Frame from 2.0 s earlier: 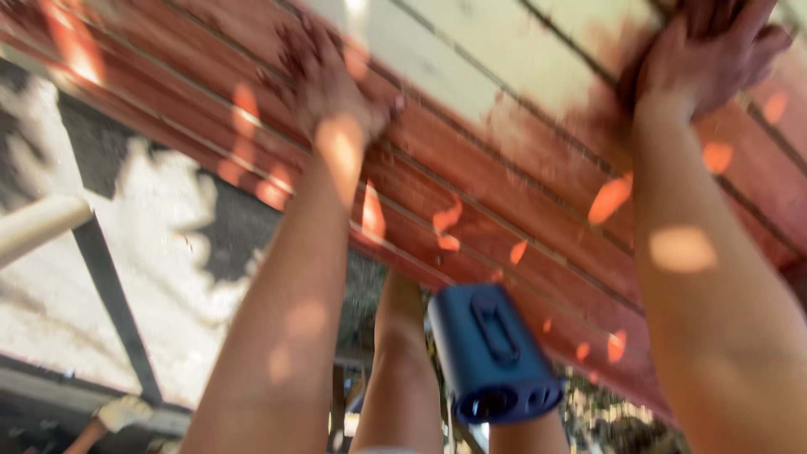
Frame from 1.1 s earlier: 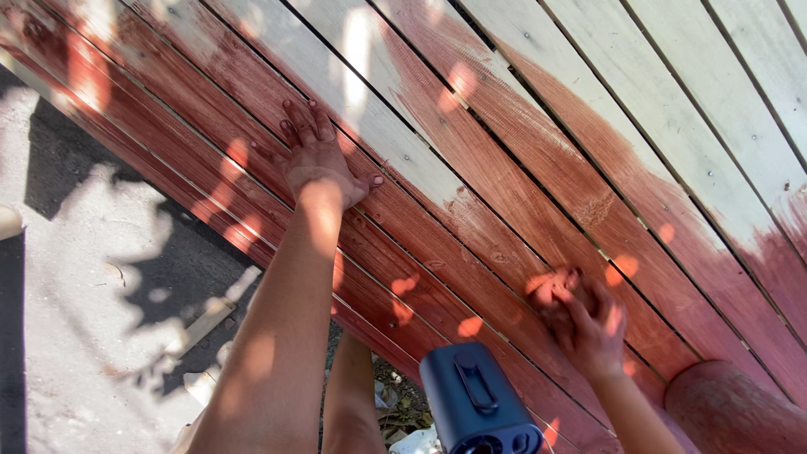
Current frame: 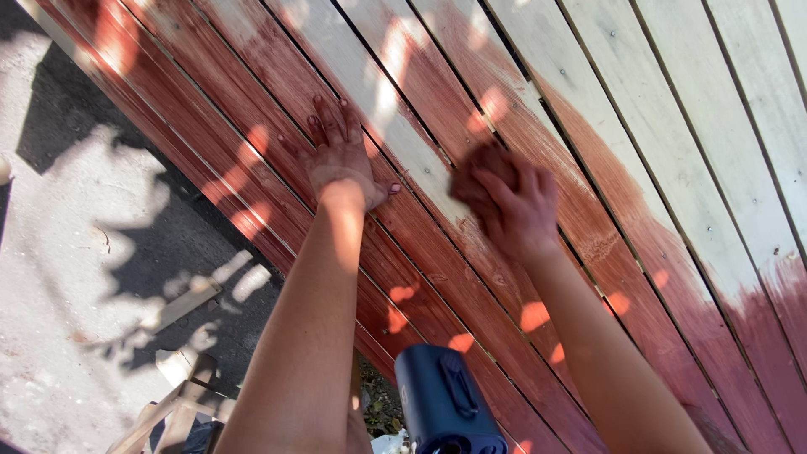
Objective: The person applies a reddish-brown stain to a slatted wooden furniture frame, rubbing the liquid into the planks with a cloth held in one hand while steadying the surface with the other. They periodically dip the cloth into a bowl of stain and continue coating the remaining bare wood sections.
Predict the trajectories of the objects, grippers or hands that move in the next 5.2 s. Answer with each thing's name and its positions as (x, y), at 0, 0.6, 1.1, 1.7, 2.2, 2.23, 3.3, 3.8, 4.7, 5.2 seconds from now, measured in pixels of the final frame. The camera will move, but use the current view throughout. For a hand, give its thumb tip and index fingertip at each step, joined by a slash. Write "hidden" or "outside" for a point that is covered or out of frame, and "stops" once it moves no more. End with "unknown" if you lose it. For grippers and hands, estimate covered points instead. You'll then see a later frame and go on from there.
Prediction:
stain-soaked reddish-brown cloth: (485, 179) (548, 298) (358, 41) (554, 352) (467, 216) (451, 196) (464, 224) (327, 1) (449, 127) outside
left hand: (400, 191)/(341, 98) (405, 181)/(342, 91) (375, 184)/(340, 108) (338, 129)/(254, 54) (333, 119)/(245, 28) (334, 119)/(244, 28) (333, 133)/(249, 46) stops
right hand: (480, 206)/(479, 178) (533, 313)/(542, 288) (336, 59)/(333, 16) (540, 358)/(546, 335) (459, 232)/(462, 203) (446, 213)/(447, 182) (449, 237)/(457, 215) (314, 30)/outside (437, 143)/(434, 112) (352, 29)/outside

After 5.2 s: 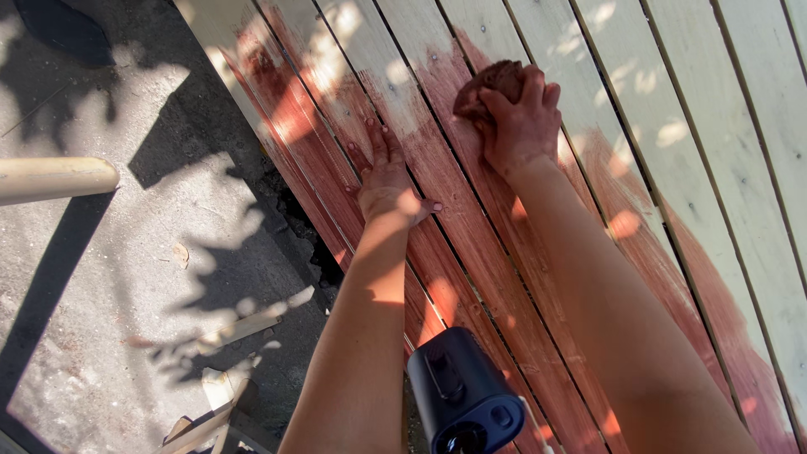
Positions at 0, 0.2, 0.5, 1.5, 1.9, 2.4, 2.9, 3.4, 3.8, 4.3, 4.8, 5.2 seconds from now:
stain-soaked reddish-brown cloth: (494, 96) (551, 221) (595, 344) (407, 97) (501, 319) outside outside (680, 362) (603, 189) (672, 419) (592, 188) (670, 399)
left hand: (440, 209)/(382, 123) (439, 209)/(380, 120) (440, 207)/(380, 118) (347, 197)/(339, 145) (436, 267)/(437, 213) (513, 323)/(520, 267) (556, 251)/(562, 209) (553, 242)/(547, 198) (545, 244)/(536, 202) (541, 250)/(538, 204) (541, 247)/(536, 203) (548, 249)/(546, 202)
right hand: (479, 124)/(479, 94) (543, 240)/(543, 213) (580, 354)/(589, 329) (395, 122)/(389, 95) (486, 336)/(495, 312) outside outside (651, 354)/(683, 348) (565, 213)/(583, 186) (648, 422)/(669, 408) (563, 214)/(577, 192) (647, 402)/(670, 386)

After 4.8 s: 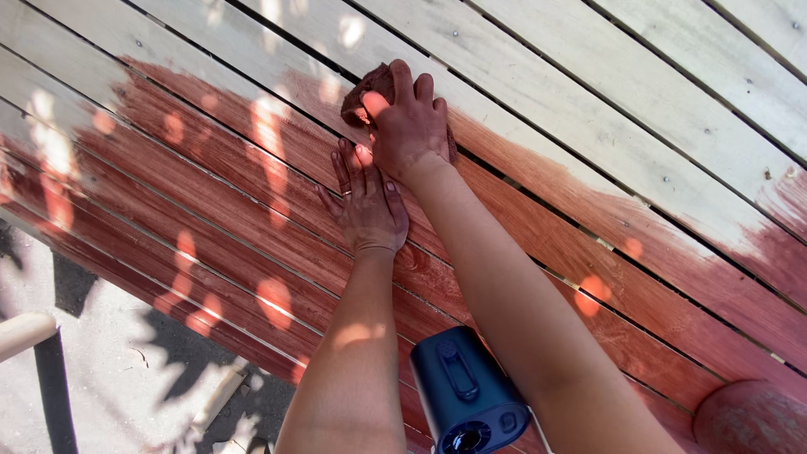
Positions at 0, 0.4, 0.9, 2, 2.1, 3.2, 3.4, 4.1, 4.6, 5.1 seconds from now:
stain-soaked reddish-brown cloth: (385, 103) (585, 267) (419, 136) (397, 117) (397, 116) (402, 171) (273, 93) (316, 131) (406, 172) (225, 24)
left hand: (388, 185)/(359, 146) (396, 182)/(365, 141) (273, 104)/(234, 81) (265, 111)/(225, 84) (264, 110)/(224, 83) (248, 149)/(196, 119) (253, 152)/(198, 120) (235, 146)/(184, 113) (241, 122)/(199, 102) (247, 125)/(208, 104)
right hand: (378, 143)/(373, 115) (570, 281)/(575, 253) (413, 168)/(407, 142) (395, 139)/(375, 102) (395, 141)/(377, 105) (402, 196)/(384, 164) (265, 121)/(248, 93) (327, 169)/(302, 136) (398, 191)/(391, 161) (231, 68)/(206, 27)

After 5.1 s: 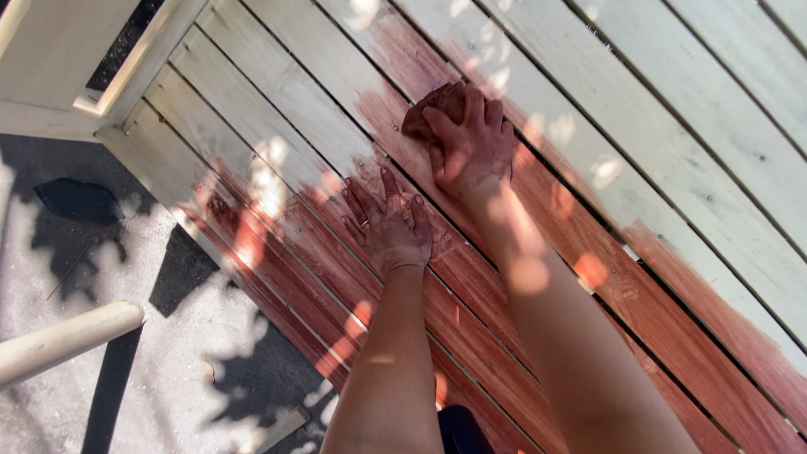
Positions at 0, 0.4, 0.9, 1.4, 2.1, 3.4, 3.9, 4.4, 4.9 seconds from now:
stain-soaked reddish-brown cloth: (445, 117) (573, 211) outside (649, 231) (783, 383) outside outside outside outside
left hand: (419, 199)/(386, 170) (435, 201)/(414, 161) (613, 257)/(599, 208) (582, 251)/(573, 205) (580, 250)/(573, 202) (579, 254)/(572, 204) (575, 255)/(566, 204) (667, 310)/(679, 263) (658, 315)/(677, 268)
right hand: (433, 153)/(427, 116) (557, 245)/(561, 210) (793, 403)/outside (614, 254)/(642, 224) (743, 371)/(794, 369) (784, 410)/outside (782, 414)/outside outside (789, 396)/outside

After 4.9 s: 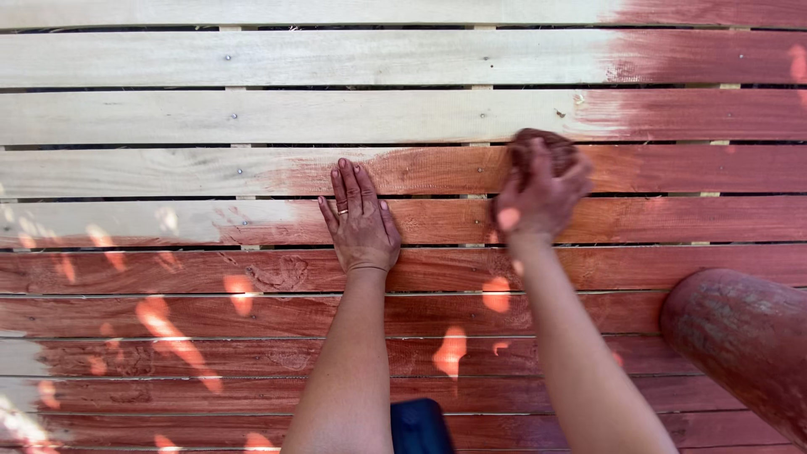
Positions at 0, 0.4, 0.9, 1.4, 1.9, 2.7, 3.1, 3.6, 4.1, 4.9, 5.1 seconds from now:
stain-soaked reddish-brown cloth: (540, 159) (504, 152) (563, 111) (557, 116) (577, 119) (582, 115) (573, 108) (596, 121) (353, 98) (361, 125) (142, 145)
left hand: (381, 203)/(355, 162) (374, 204)/(351, 165) (376, 207)/(351, 167) (377, 209)/(353, 168) (380, 207)/(356, 166) (380, 205)/(356, 165) (383, 206)/(359, 166) (386, 206)/(362, 165) (395, 196)/(368, 157) (187, 217)/(131, 217) (193, 221)/(138, 219)
right hand: (517, 167)/(532, 143) (499, 177)/(491, 144) (552, 116)/(575, 90) (547, 127)/(560, 101) (558, 128)/(573, 103) (574, 128)/(581, 91) (552, 116)/(564, 84) (582, 134)/(588, 102) (361, 135)/(343, 100) (348, 156)/(348, 126) (129, 182)/(114, 160)

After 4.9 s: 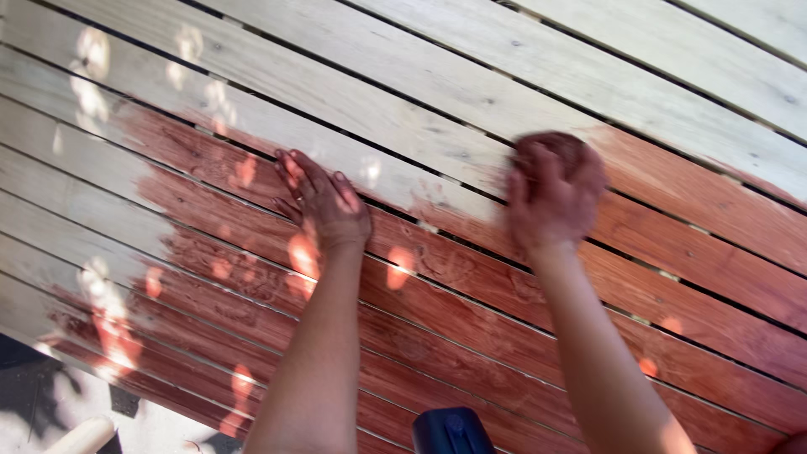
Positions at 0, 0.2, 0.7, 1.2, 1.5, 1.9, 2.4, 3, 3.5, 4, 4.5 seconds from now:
stain-soaked reddish-brown cloth: (551, 164) (350, 94) (485, 155) (469, 121) (339, 63) (630, 199) (375, 45) (648, 160) (479, 71) (454, 181) (469, 188)
left hand: (339, 173)/(290, 150) (344, 179)/(297, 155) (349, 179)/(301, 154) (352, 178)/(305, 155) (346, 178)/(299, 153) (348, 174)/(300, 149) (348, 178)/(301, 154) (348, 179)/(303, 152) (347, 178)/(301, 152) (351, 175)/(303, 147) (349, 168)/(301, 140)
right hand: (519, 184)/(537, 159) (321, 122)/(319, 96) (480, 185)/(469, 160) (459, 147)/(446, 126) (341, 105)/(319, 76) (608, 209)/(612, 187) (368, 75)/(358, 47) (622, 159)/(636, 144) (472, 102)/(474, 70) (439, 203)/(436, 175) (465, 216)/(457, 192)

